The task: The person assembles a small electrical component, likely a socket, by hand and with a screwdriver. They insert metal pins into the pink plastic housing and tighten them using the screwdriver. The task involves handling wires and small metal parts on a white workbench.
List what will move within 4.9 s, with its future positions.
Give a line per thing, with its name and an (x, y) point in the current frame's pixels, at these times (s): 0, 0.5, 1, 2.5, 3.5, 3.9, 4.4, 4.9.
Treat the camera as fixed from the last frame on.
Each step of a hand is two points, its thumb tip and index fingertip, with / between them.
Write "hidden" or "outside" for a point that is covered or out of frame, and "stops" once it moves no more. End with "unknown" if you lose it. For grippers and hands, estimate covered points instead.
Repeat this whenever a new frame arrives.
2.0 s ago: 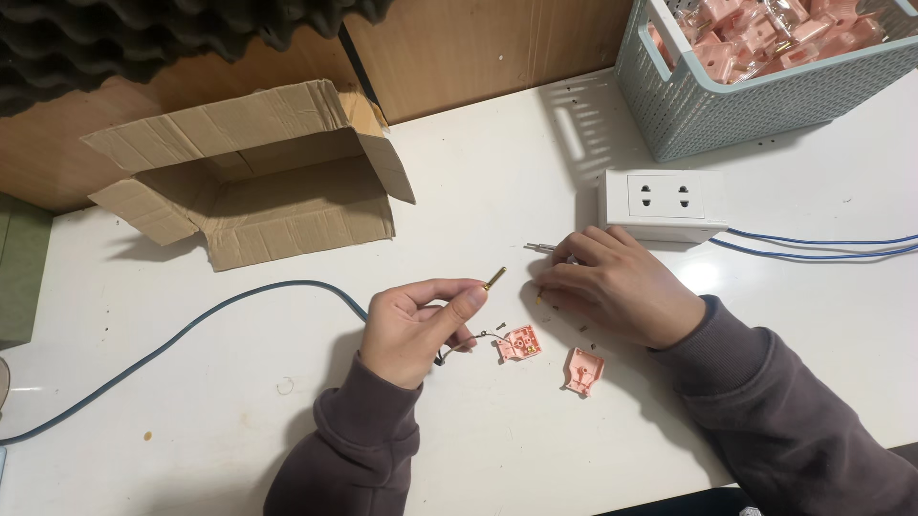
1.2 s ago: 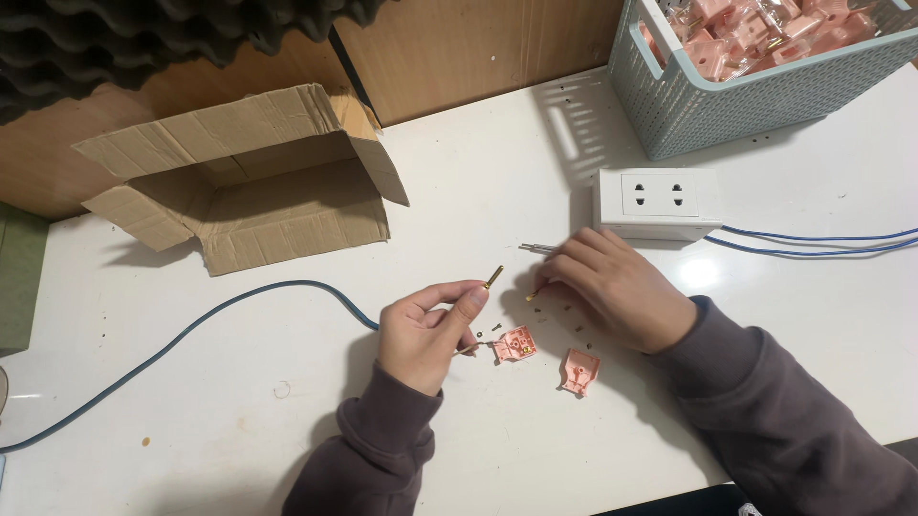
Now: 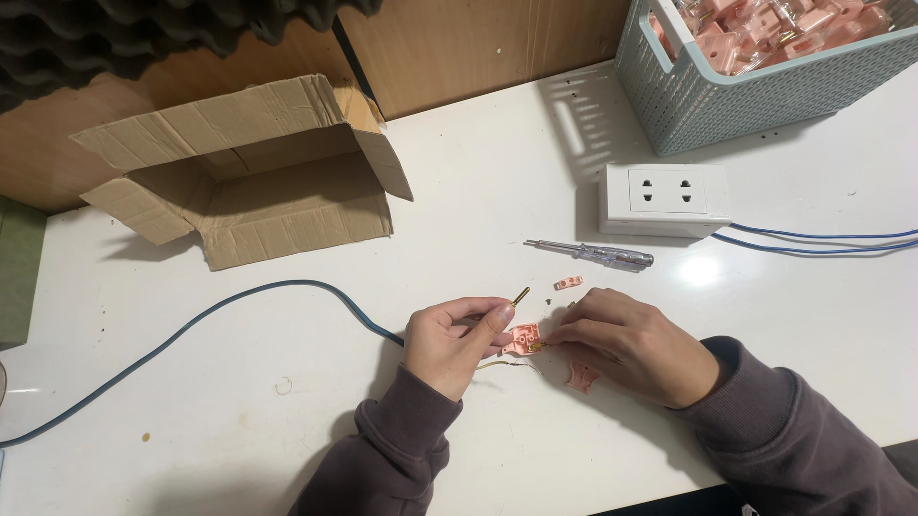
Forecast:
brass plug pin: (519, 297) (522, 299) (522, 302) (523, 302) (522, 302) (522, 305) (522, 303) (530, 321)
brass plug pin: (538, 345) (541, 348) (539, 347) (544, 341) (544, 341) (543, 342) (566, 330) (570, 331)
left hand: (513, 310)/(509, 309) (515, 313)/(512, 312) (517, 313)/(512, 313) (510, 325)/(511, 322) (510, 323)/(512, 320) (510, 325)/(511, 322) (509, 324)/(511, 321) (514, 338)/(513, 334)
right hand: (564, 348)/(556, 343) (570, 350)/(561, 347) (559, 348)/(554, 343) (558, 342)/(554, 337) (555, 345)/(551, 341) (560, 344)/(552, 339) (583, 329)/(580, 323) (550, 351)/(542, 301)

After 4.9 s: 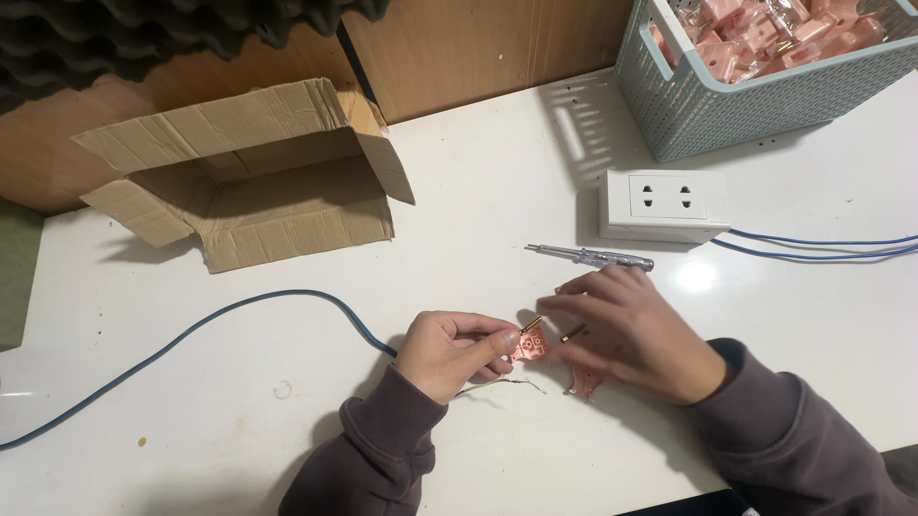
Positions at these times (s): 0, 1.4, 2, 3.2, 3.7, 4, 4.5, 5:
left hand: (515, 343)/(513, 339) (535, 382)/(513, 328) (530, 358)/(518, 337) (530, 360)/(524, 339) (530, 355)/(533, 342) (524, 345)/(537, 336) (527, 357)/(534, 334) (530, 350)/(540, 342)
right hand: (551, 355)/(543, 305) (543, 330)/(524, 320) (556, 337)/(532, 331) (557, 340)/(535, 337) (553, 338)/(546, 330) (556, 339)/(551, 328) (575, 332)/(542, 321) (559, 337)/(550, 331)

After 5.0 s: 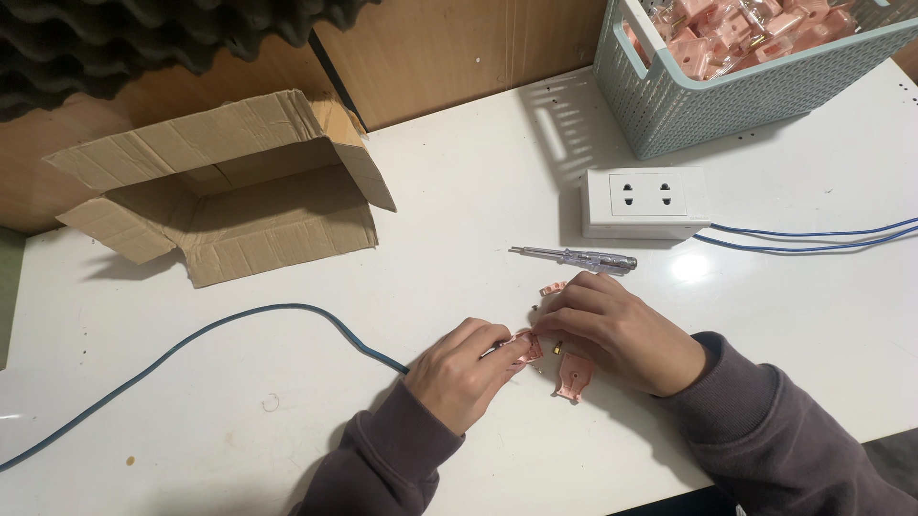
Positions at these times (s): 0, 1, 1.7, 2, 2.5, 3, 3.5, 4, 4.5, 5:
clear-handled tester screwdriver: (574, 258) (574, 258) (574, 258) (575, 256) (619, 239) (565, 335) (584, 301) (538, 315) (550, 322) (548, 340)
left hand: (516, 352)/(525, 345) (519, 355)/(525, 342) (518, 361)/(510, 325) (524, 374)/(509, 319) (526, 384)/(506, 314) (518, 377)/(502, 326) (522, 426)/(507, 325) (496, 333)/(493, 334) (483, 327)/(495, 306) (516, 360)/(505, 331)
right hand: (544, 339)/(535, 333) (547, 338)/(535, 322) (596, 279)/(584, 268) (614, 274)/(602, 250) (643, 261)/(619, 242) (603, 314)/(555, 303) (581, 288)/(575, 294) (496, 320)/(495, 319) (525, 309)/(510, 303) (543, 319)/(532, 317)

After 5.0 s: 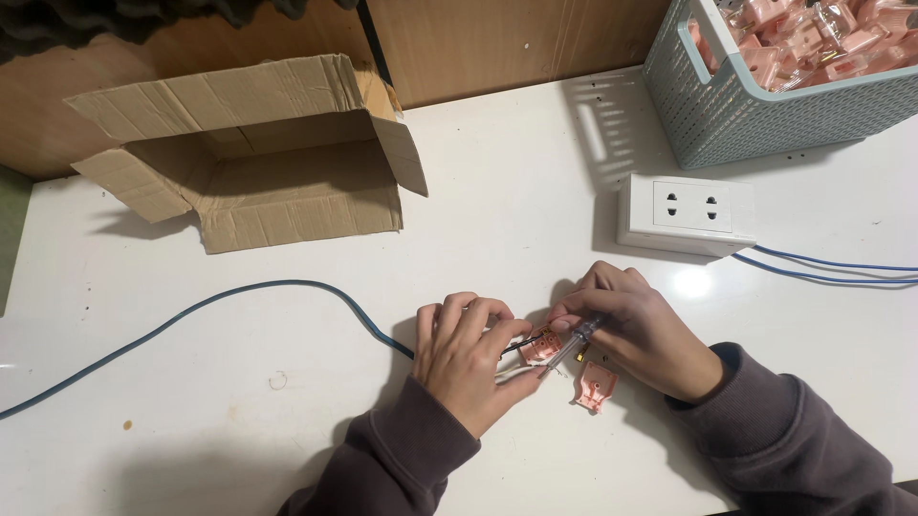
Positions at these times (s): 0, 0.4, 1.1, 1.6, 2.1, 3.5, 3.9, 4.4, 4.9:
clear-handled tester screwdriver: (571, 345) (568, 359) (568, 367) (609, 278) (699, 280) (606, 308) (646, 264) (572, 323) (569, 321)
right hand: (568, 324)/(556, 320) (575, 333)/(553, 322) (560, 336)/(553, 325) (626, 295)/(608, 257) (695, 299)/(688, 272) (614, 317)/(610, 306) (636, 275)/(624, 270) (572, 302)/(560, 311) (574, 297)/(565, 301)

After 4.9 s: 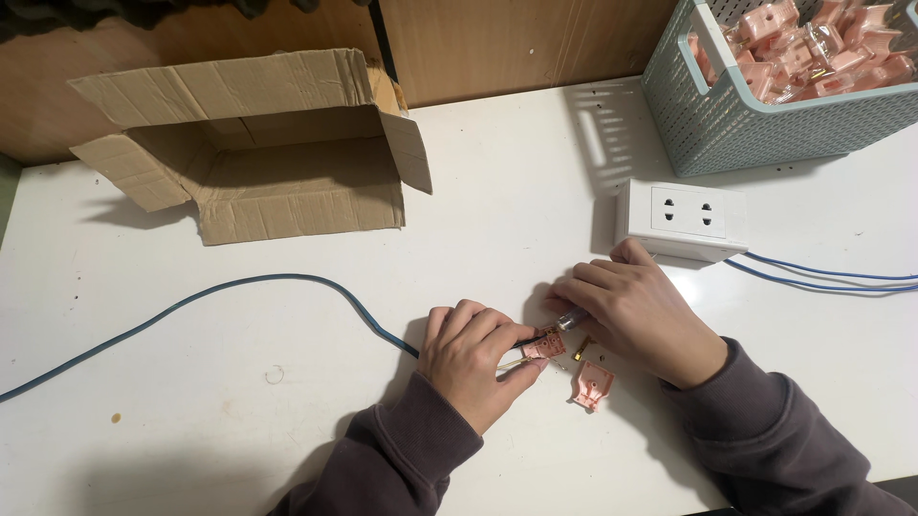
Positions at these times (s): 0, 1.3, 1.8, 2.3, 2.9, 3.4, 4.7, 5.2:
clear-handled tester screwdriver: (568, 321) (589, 335) (600, 311) (669, 268) (610, 291) (611, 290) (600, 299) (599, 305)
left hand: (543, 356)/(532, 339) (544, 354)/(534, 341) (540, 357)/(526, 344) (541, 357)/(528, 342) (541, 355)/(528, 346) (540, 355)/(522, 344) (539, 355)/(524, 344) (537, 354)/(516, 350)
right hand: (573, 298)/(565, 301) (601, 329)/(556, 321) (568, 339)/(551, 297) (683, 273)/(648, 263) (629, 292)/(604, 264) (607, 302)/(621, 285) (601, 314)/(604, 290) (598, 326)/(603, 291)

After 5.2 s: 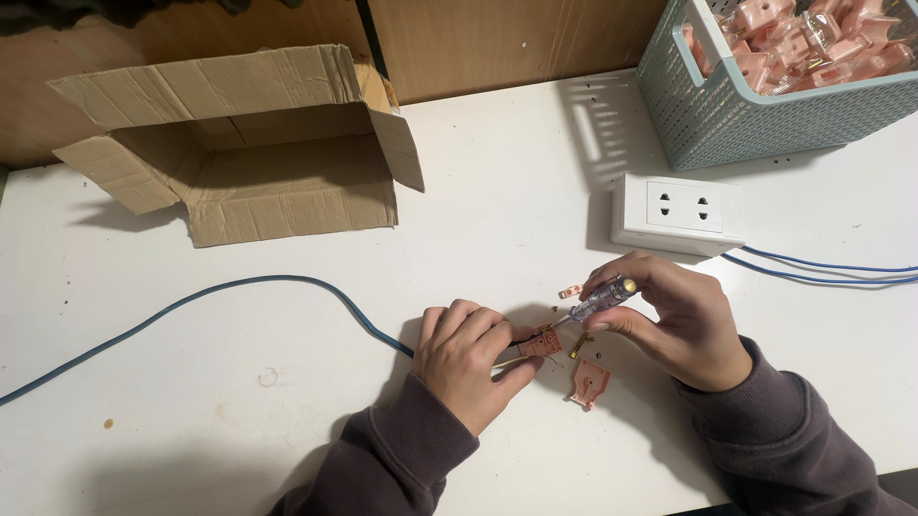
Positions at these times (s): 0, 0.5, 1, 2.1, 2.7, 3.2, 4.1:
clear-handled tester screwdriver: (594, 304) (593, 300) (588, 306) (585, 316) (585, 314) (586, 321) (585, 324)
dark blue power cable: (228, 284) (230, 283) (233, 286) (242, 284) stops
left hand: (532, 353)/(510, 350) (545, 426)/(526, 339) (571, 338)/(562, 321) (552, 337)/(551, 327) stops
right hand: (592, 325)/(597, 289) (590, 321)/(600, 290) (578, 328)/(590, 295) (594, 317)/(575, 297) (577, 331)/(577, 293) (579, 333)/(570, 305) (569, 347)/(576, 311)

